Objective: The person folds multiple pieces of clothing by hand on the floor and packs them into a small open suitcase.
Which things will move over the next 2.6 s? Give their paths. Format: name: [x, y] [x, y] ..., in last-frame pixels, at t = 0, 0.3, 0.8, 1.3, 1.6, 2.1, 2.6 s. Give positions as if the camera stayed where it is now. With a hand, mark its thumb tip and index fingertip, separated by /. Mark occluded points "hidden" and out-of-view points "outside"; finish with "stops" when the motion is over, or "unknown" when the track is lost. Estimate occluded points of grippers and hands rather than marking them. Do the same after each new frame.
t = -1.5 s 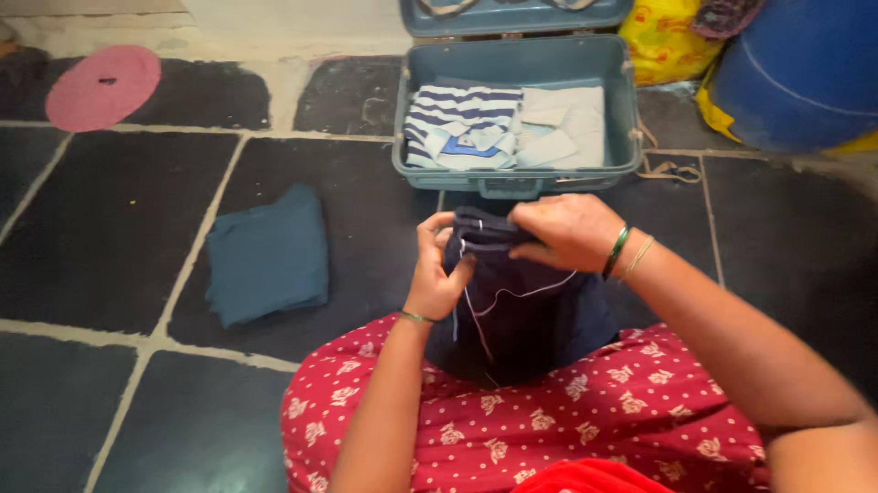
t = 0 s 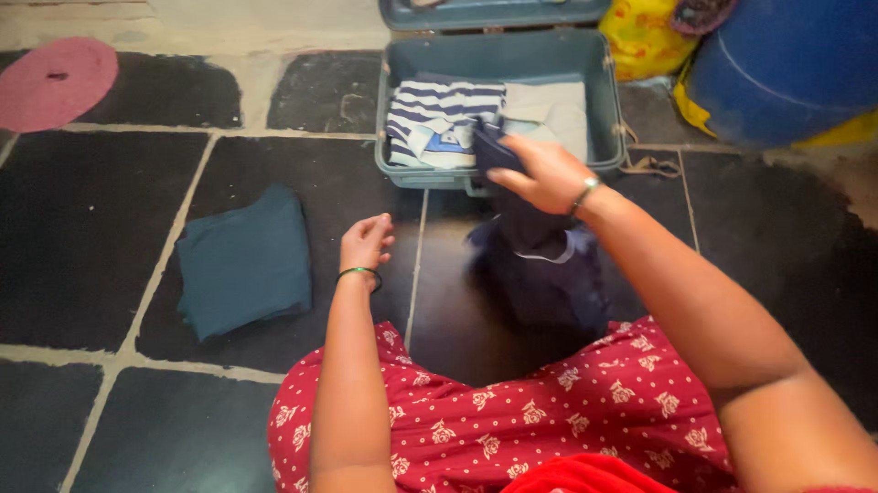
navy shorts with white piping: [535, 246] [412, 187] [548, 280] [559, 283] [560, 268] [562, 288] [507, 276]
left hand: [386, 218]/[386, 221] [296, 230]/[302, 236] [330, 216]/[325, 222] [475, 267]/[443, 259] [461, 274]/[457, 278] [499, 288]/[498, 262] [487, 295]/[469, 253]
right hand: [493, 177]/[501, 147] [420, 185]/[399, 144] [647, 269]/[626, 257] [634, 266]/[663, 231] [632, 271]/[658, 232] [636, 245]/[668, 215] [509, 297]/[509, 256]

